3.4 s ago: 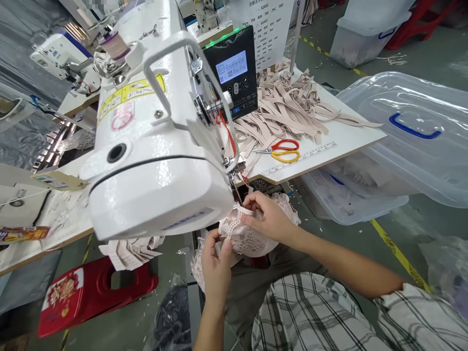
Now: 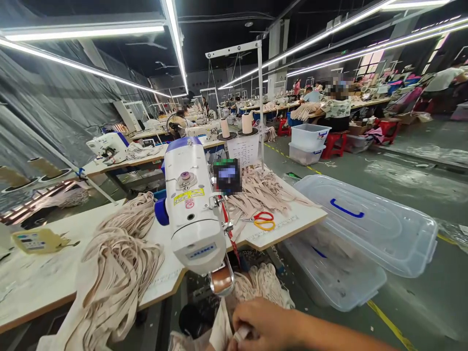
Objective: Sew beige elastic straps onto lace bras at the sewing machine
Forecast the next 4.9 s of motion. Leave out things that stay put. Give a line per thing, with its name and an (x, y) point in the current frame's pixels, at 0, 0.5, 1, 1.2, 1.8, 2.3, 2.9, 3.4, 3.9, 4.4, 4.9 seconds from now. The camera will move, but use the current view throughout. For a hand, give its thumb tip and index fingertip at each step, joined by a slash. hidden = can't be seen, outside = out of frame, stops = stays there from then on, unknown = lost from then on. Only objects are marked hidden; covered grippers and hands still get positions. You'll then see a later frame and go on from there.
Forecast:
beige lace bra piece: (225, 330) (223, 334) (216, 319) (216, 324) (218, 322) (221, 320) (227, 314) (228, 320) (229, 323) (215, 292) (226, 290)
right hand: (236, 342)/(234, 337) (240, 317)/(238, 323) (231, 317)/(230, 320) (233, 321)/(236, 328) (234, 325)/(236, 331) (238, 312)/(236, 316) (245, 318)/(244, 311) (237, 313)/(241, 317) (237, 305)/(238, 311) (229, 280)/(231, 285) (228, 276)/(234, 277)

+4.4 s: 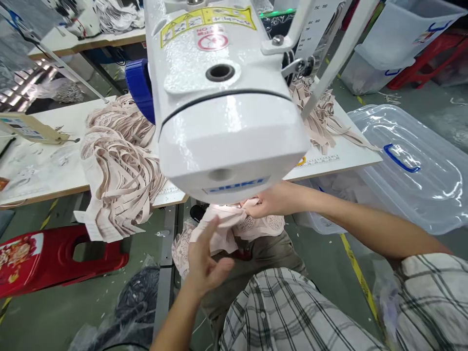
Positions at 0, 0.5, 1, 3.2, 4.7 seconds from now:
beige lace bra piece: (233, 222) (244, 219) (247, 220) (257, 217) (276, 233)
left hand: (228, 258)/(215, 216) (234, 231)/(242, 214) (235, 229)/(243, 209) (238, 225)/(235, 201) (262, 263)/(269, 251)
right hand: (252, 214)/(254, 219) (250, 208)/(258, 212) (248, 203)/(244, 206) unknown

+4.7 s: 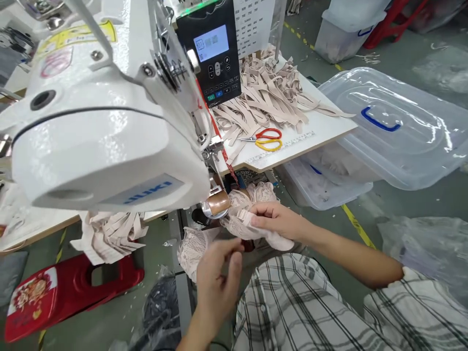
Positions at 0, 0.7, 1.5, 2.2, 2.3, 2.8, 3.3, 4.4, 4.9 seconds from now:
beige lace bra piece: (247, 222) (234, 226) (232, 222) (225, 228) (225, 228) (228, 227) (222, 233) (219, 231) (232, 229)
red and yellow scissors: (265, 139) (265, 139) (265, 139) (272, 168) (277, 202) (255, 239) (259, 243) (262, 174) (260, 159)
left hand: (238, 254)/(244, 241) (229, 231)/(231, 242) (229, 229)/(233, 244) (210, 230)/(215, 241) (210, 228)/(214, 239) (217, 230)/(221, 240) (208, 232)/(214, 241) (205, 231)/(212, 240) (216, 235)/(217, 228)
right hand: (247, 221)/(247, 227) (236, 228)/(230, 219) (234, 233)/(233, 235) (267, 173)/(265, 165) (271, 203)/(267, 194) (254, 241)/(246, 232) (261, 249)/(249, 235) (260, 181)/(257, 172) (237, 206)/(245, 210)

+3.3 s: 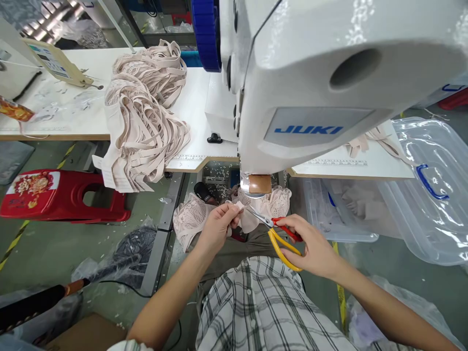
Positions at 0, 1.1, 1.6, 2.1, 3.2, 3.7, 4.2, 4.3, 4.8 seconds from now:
beige lace bra piece: (252, 213) (250, 209) (257, 215) (283, 222) (266, 183) (264, 183) (286, 181) (293, 182) (292, 183)
red and yellow scissors: (282, 238) (306, 177) (312, 163) (317, 149) stops
left hand: (242, 205)/(239, 216) (240, 203)/(238, 215) (244, 212)/(242, 207) (271, 286)/(255, 214) (256, 206)/(254, 184) (254, 207)/(254, 184) (252, 207)/(250, 184) stops
right hand: (281, 244)/(275, 227) (306, 183)/(304, 172) (274, 195)/(277, 202) (278, 205)/(269, 214) unknown

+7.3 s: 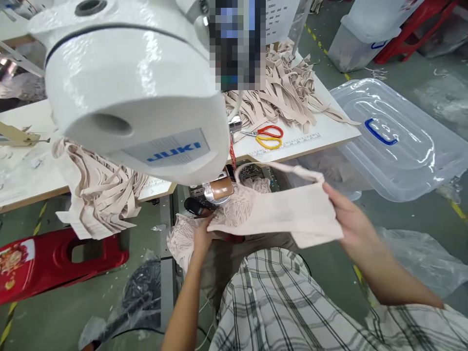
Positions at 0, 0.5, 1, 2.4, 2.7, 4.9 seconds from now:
beige lace bra piece: (267, 210) (254, 201) (256, 195) stops
beige lace bra piece: (183, 239) (183, 239) (175, 244) (274, 224) (257, 235) (217, 222)
beige elastic strap: hidden hidden hidden (284, 101) (294, 106) hidden
left hand: (211, 223)/(214, 214) (225, 225)/(222, 209) (164, 251)/(164, 254) (247, 214)/(255, 213) (241, 217)/(252, 212) (216, 195)/(225, 190)
right hand: (317, 184)/(303, 190) (276, 180)/(281, 170) (203, 241)/(200, 235) (284, 100)/(284, 104) (290, 87)/(286, 110) unknown

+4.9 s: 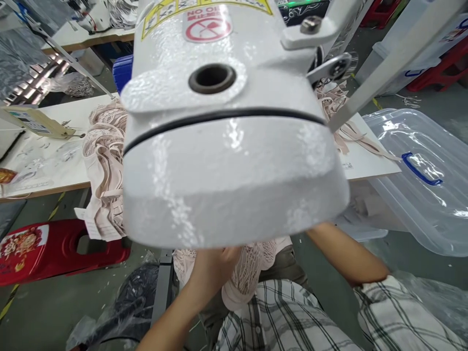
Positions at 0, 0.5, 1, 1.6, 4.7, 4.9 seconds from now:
beige lace bra piece: (245, 271) (246, 271) (253, 254) (249, 245) (244, 236) (248, 234)
left hand: (240, 226)/(248, 219) (242, 225)/(248, 219) (240, 227)/(247, 221) (230, 231)/(237, 224) (218, 219)/(217, 207) (222, 217)/(219, 210)

